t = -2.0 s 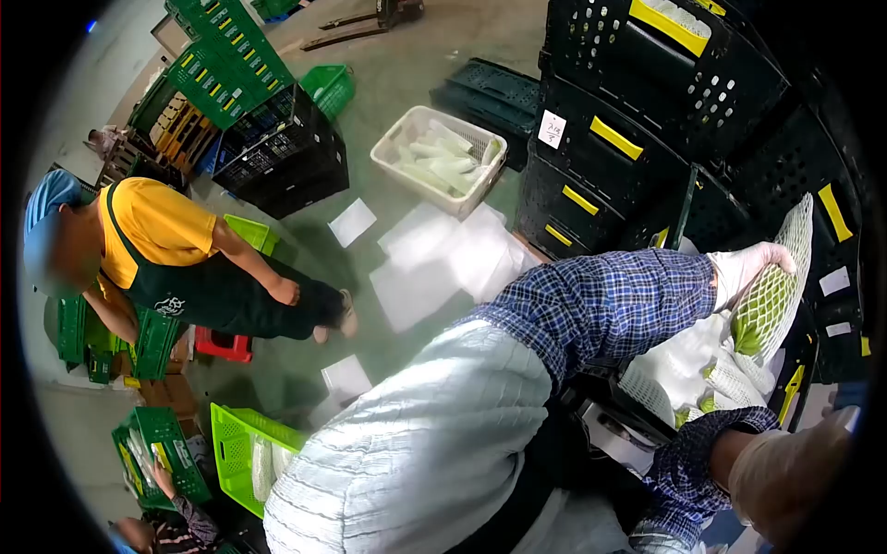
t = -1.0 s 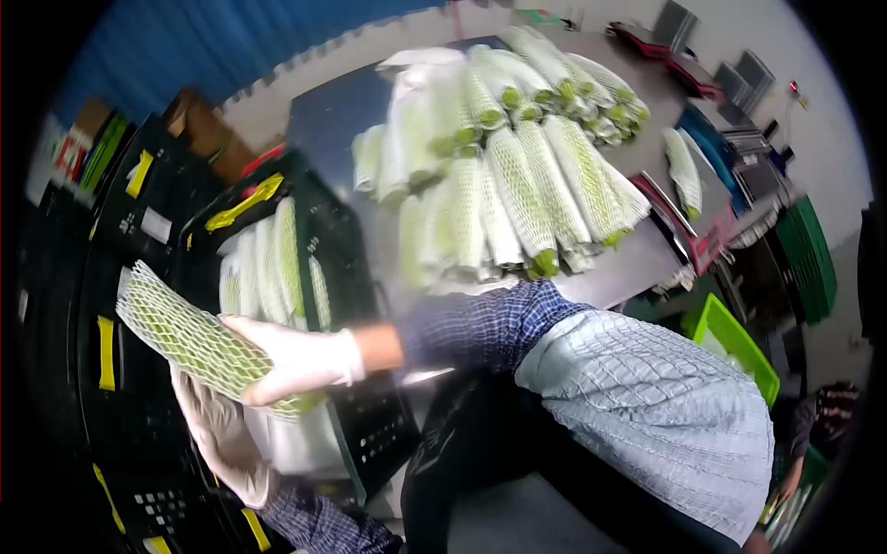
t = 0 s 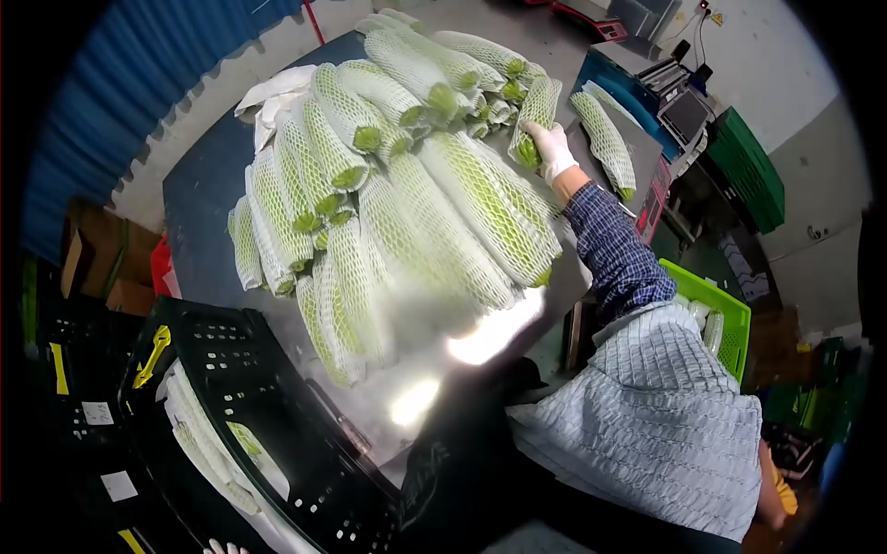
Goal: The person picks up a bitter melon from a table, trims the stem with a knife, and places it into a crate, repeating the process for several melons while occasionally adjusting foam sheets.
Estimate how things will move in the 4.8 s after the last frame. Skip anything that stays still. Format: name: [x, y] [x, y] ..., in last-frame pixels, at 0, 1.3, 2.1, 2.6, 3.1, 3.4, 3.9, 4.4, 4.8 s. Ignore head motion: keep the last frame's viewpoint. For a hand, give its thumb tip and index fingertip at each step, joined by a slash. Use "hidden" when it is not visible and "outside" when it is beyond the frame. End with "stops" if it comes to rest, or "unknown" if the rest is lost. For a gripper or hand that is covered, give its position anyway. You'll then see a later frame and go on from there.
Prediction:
bitter melon in white foam net: hidden hidden hidden hidden [172, 529] outside [177, 532] [170, 519] [172, 523]
left hand: outside/[200, 550] outside outside outside outside outside outside/[228, 553] [235, 530]/[216, 538] [239, 545]/[223, 552]
right hand: [521, 121]/[536, 122] [219, 240]/[187, 213] [217, 482]/[208, 487] [228, 488]/[215, 489] [187, 521]/[166, 527] outside [150, 512]/[149, 497] [141, 508]/[148, 502] [143, 501]/[147, 498]

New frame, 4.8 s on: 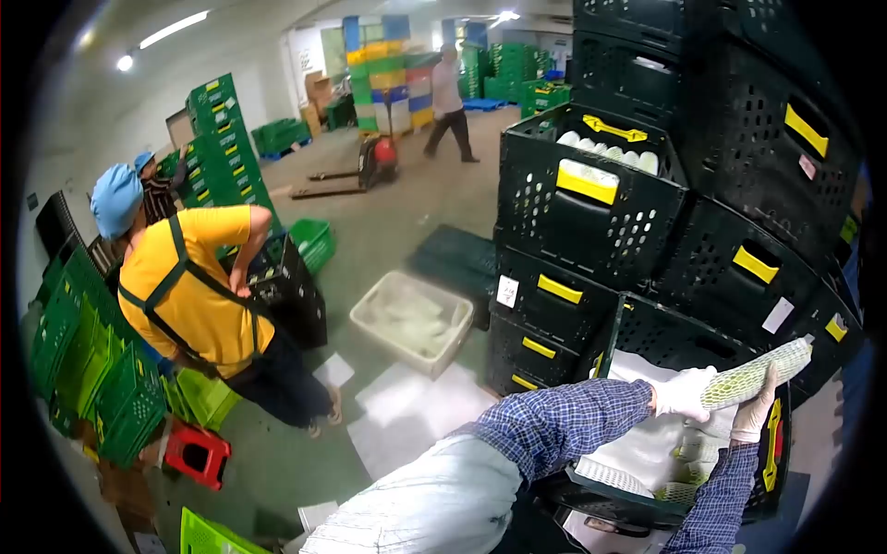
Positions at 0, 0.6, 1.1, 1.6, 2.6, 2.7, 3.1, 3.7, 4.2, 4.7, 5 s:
left hand: [701, 419]/[708, 384] [705, 421]/[709, 387] [703, 421]/[708, 385] [701, 421]/[706, 385] [701, 422]/[705, 385] [701, 423]/[706, 385] [704, 427]/[708, 390] [704, 425]/[708, 389] [703, 426]/[707, 389] [708, 438]/[722, 409] [711, 440]/[733, 415]

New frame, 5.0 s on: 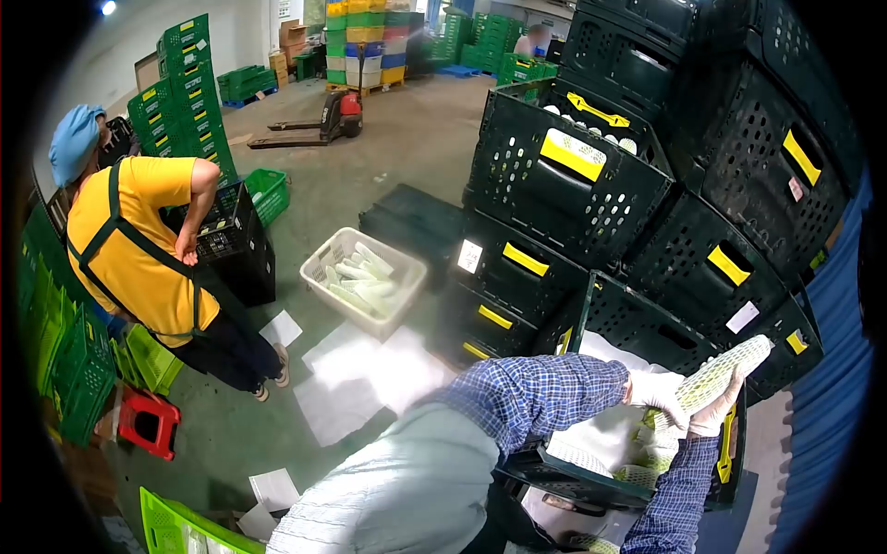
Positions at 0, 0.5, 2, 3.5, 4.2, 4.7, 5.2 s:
bitter melon in white foam net: [718, 377] [719, 373] [706, 389] [732, 347] [712, 332] [708, 360] [716, 368]
left hand: [679, 429]/[699, 407] [675, 424]/[692, 408] [681, 424]/[684, 421] [702, 397]/[712, 374] [685, 362]/[703, 358] [698, 380]/[704, 393] [696, 408]/[710, 389]
right hand: [744, 370]/[722, 355] [743, 370]/[725, 353] [760, 376]/[755, 359] [697, 365]/[711, 331] [687, 453]/[702, 439] outside [578, 505]/[582, 506]

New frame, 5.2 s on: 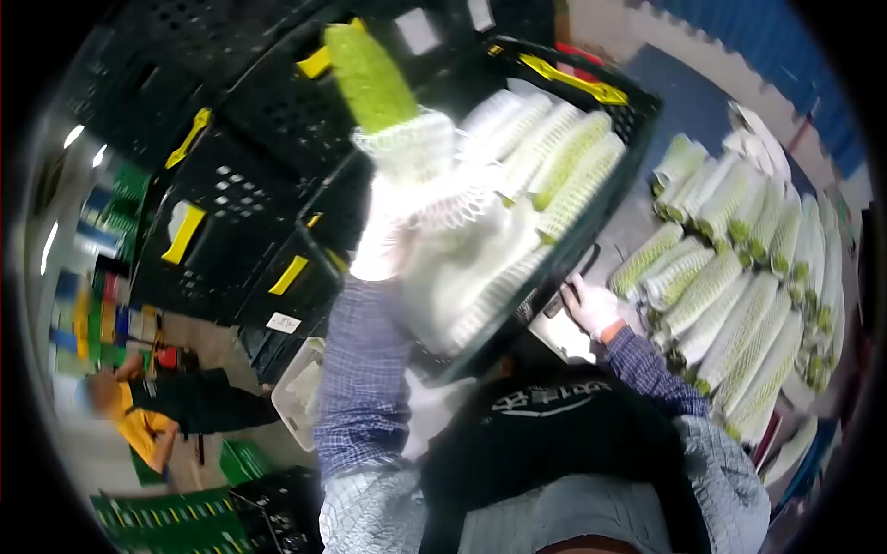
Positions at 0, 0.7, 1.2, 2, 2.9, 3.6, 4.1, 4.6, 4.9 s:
bitter melon in white foam net: [395, 132] [402, 138] [378, 144] [446, 149] [431, 140] [432, 152] [432, 139] [426, 173] [416, 168]
knife with curved blade: [572, 281] [578, 325] [606, 305] [592, 240] [403, 261] hidden hidden [446, 126] [572, 17]
left hand: [437, 180]/[432, 137] [438, 168]/[371, 127] [424, 168]/[358, 122] [436, 180]/[396, 135] [437, 181]/[393, 132] [457, 199]/[376, 131] [442, 186]/[373, 124] [453, 199]/[409, 119] [434, 180]/[431, 146]
right hand: [565, 290]/[571, 281] [574, 316]/[582, 302] [633, 358]/[611, 317] [573, 248]/[566, 221] [434, 243]/[397, 202] [487, 151]/[451, 137] [447, 200]/[400, 168] [464, 159]/[441, 123] [535, 49]/[522, 34]

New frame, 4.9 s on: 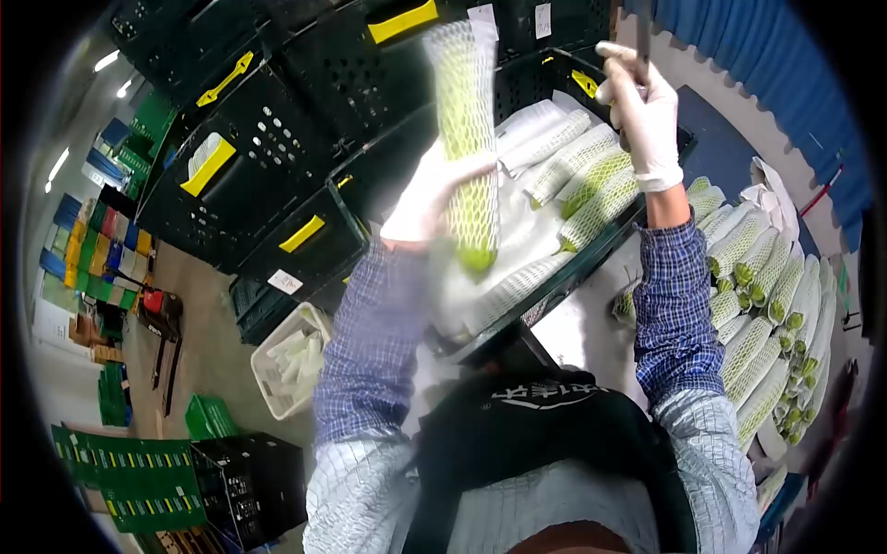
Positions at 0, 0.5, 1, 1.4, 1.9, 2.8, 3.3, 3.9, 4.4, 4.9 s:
bitter melon in white foam net: [468, 150] [498, 161] [491, 180] [475, 144] [488, 130] [798, 336] [833, 380] [819, 387] stops
bitter melon in white foam net: [596, 179] [596, 179] [596, 179] [596, 179] [596, 179] [596, 179] [596, 179] [596, 179] [648, 144] [651, 143]
knife with curved blade: [643, 48] [563, 191] [647, 81] [582, 191] [613, 242] [800, 413] hidden hidden [774, 419] [754, 416]
left hand: [492, 161]/[488, 132] [469, 125]/[502, 131] [465, 141]/[501, 146] [469, 122]/[500, 112] [532, 214]/[559, 152] [659, 231]/[645, 180] [578, 160]/[576, 162] [540, 163]/[534, 159] [589, 194]/[578, 176] [594, 199]/[582, 172]
right hand: [609, 67]/[600, 51] [587, 182]/[570, 145] [658, 114]/[656, 94] [542, 230]/[523, 217] [565, 295]/[563, 203] [782, 409]/[780, 372] [828, 396]/[824, 395] [816, 414]/[821, 408] [773, 412]/[786, 391] [749, 415]/[763, 397]

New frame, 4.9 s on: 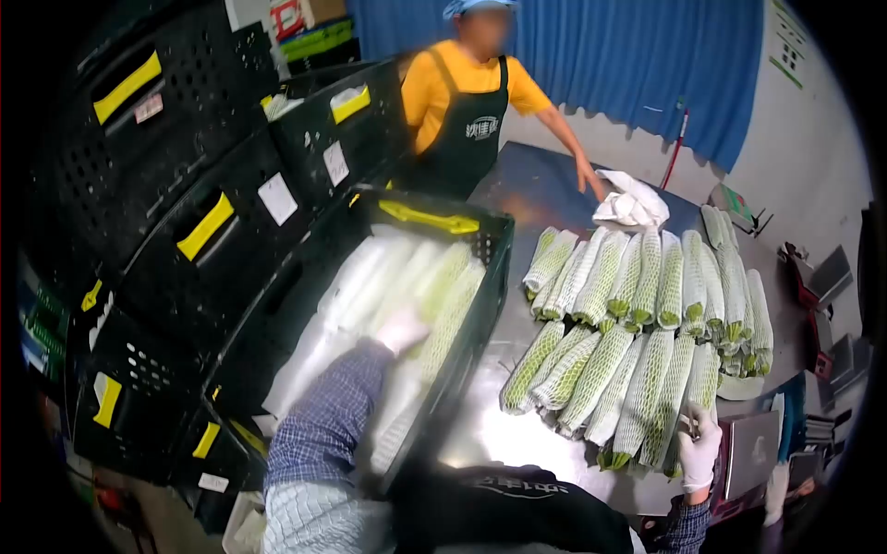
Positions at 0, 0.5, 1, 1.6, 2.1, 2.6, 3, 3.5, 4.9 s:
bitter melon in white foam net: [437, 288] [445, 292] [406, 290] [359, 327] [356, 342] [329, 336] [325, 315] [373, 343] [228, 396]
knife with curved blade: [690, 424] [667, 435] [655, 443] [577, 439] [397, 399] [329, 489] [363, 409] [426, 271] hidden
left hand: [433, 329]/[415, 305] [435, 312]/[445, 304] [381, 298]/[391, 302] [387, 414]/[385, 324] [383, 412]/[372, 315] [329, 400]/[356, 330] [348, 402]/[337, 316] [371, 415]/[358, 324] [257, 411]/[283, 365]
right hand: [685, 426]/[691, 404] [665, 446]/[676, 419] [652, 450]/[663, 425] [580, 389]/[591, 344] [418, 319]/[405, 282] [373, 458]/[318, 421] [448, 378]/[419, 354] [473, 271]/[462, 224] [323, 447]/[280, 436]

